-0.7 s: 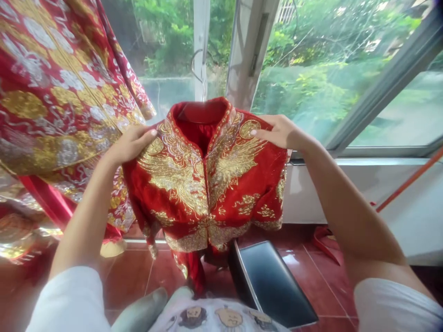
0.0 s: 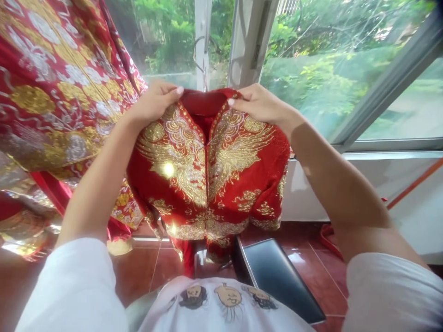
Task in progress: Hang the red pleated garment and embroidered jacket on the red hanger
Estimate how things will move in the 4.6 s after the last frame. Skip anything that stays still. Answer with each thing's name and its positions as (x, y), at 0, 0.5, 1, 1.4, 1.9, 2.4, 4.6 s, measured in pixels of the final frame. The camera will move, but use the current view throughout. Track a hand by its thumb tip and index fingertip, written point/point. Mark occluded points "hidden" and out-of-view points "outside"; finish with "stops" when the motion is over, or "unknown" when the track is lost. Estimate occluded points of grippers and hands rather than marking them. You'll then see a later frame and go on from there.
red and gold embroidered jacket: (208, 171) (212, 166) (209, 166) (208, 168) (210, 171) (210, 170) (266, 177)
left hand: (184, 89)/(177, 105) (162, 125)/(150, 137) (160, 132)/(153, 131) (158, 131)/(151, 137) (161, 132)/(154, 137) (192, 156)/(181, 130) unknown
right hand: (226, 103)/(231, 113) (251, 123)/(254, 128) (259, 124)/(261, 120) (270, 127)/(274, 124) (213, 154)/(228, 140) (212, 180)/(223, 179) (280, 120)/(272, 133)

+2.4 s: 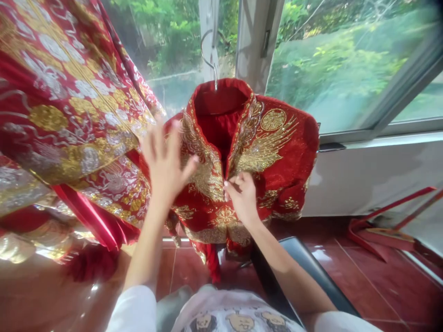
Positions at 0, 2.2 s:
red and gold embroidered jacket: (223, 171) (287, 174)
right hand: (226, 181)/(238, 180) (300, 108)/(290, 124)

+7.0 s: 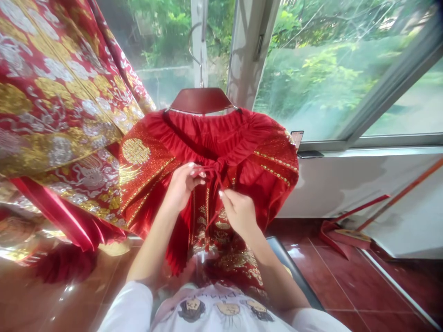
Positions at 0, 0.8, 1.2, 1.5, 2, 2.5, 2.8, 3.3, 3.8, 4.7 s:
red pleated skirt with gold trim: (208, 180) (205, 173) (206, 181) (204, 176) (205, 182) (204, 185) (203, 183) (207, 186) (204, 185) (196, 184)
left hand: (195, 164)/(198, 173) (222, 195)/(226, 189) (203, 181)/(202, 181) (206, 225)/(198, 221) (205, 189)/(211, 176) (200, 194)/(203, 198) (193, 196)/(203, 197) (199, 202)/(196, 204) (199, 196)/(203, 199) (167, 136)/(137, 116)
right hand: (221, 193)/(225, 207) (231, 165)/(223, 152) (225, 169)/(221, 163) (219, 234)/(229, 232) (211, 197)/(209, 199) (209, 194)/(210, 205) (206, 213)/(209, 225) (203, 197)/(202, 207) (206, 203)/(207, 217) (243, 140)/(275, 121)

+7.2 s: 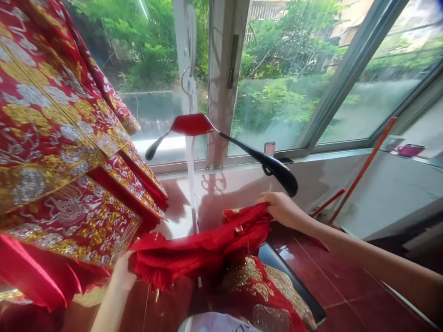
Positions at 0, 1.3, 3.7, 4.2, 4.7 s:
red pleated skirt with gold trim: (201, 249) (206, 243) (217, 193) (192, 197) (187, 198)
right hand: (269, 212)/(255, 213) (267, 163)/(265, 170) unknown

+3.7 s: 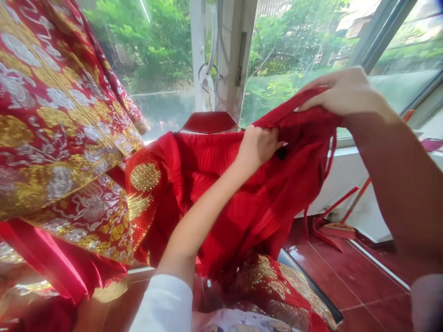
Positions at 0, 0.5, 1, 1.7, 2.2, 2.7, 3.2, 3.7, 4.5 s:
red pleated skirt with gold trim: (232, 189) (208, 193) (203, 195) (218, 201) (222, 205) (228, 208) (231, 198) (229, 200) (223, 199)
left hand: (285, 138)/(269, 139) (258, 157)/(270, 150) (239, 196)/(242, 191) (173, 135)/(164, 147) (171, 132)/(168, 143) (176, 137)/(176, 139) (162, 125)/(166, 132) (180, 137)/(178, 130) (196, 186)/(166, 161)

